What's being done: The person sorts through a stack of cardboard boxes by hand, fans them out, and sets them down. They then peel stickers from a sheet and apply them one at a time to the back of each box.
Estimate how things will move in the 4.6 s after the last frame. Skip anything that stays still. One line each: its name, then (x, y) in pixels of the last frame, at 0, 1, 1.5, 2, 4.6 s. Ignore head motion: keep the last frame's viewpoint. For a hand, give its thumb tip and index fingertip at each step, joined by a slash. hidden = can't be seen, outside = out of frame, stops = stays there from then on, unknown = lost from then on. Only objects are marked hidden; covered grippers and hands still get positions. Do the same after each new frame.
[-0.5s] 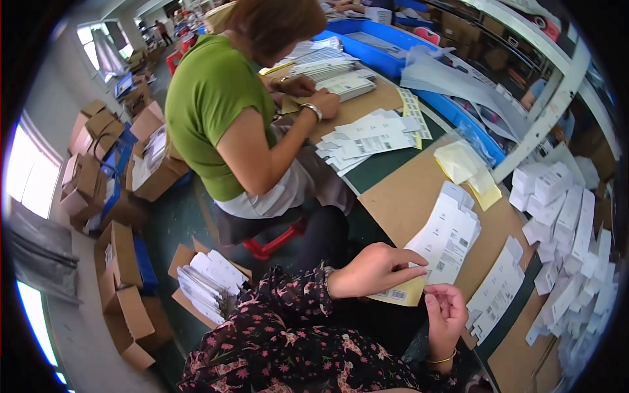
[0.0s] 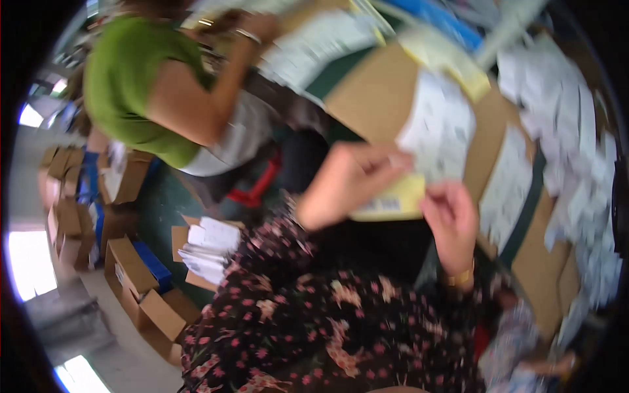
yellow sticker sheet: (391, 199) (394, 186) (403, 194) (426, 195) (425, 201)
white barcode sticker: (390, 204) (400, 192) (432, 178) (454, 168) hidden
left hand: (402, 173)/(404, 163) (426, 176)/(448, 146) (409, 172)/(418, 154) (423, 193)/(439, 175) (418, 198)/(432, 177)
right hand: (423, 206)/(433, 193) (411, 197)/(416, 186) (428, 205)/(430, 200) (464, 177)/(461, 170) unknown

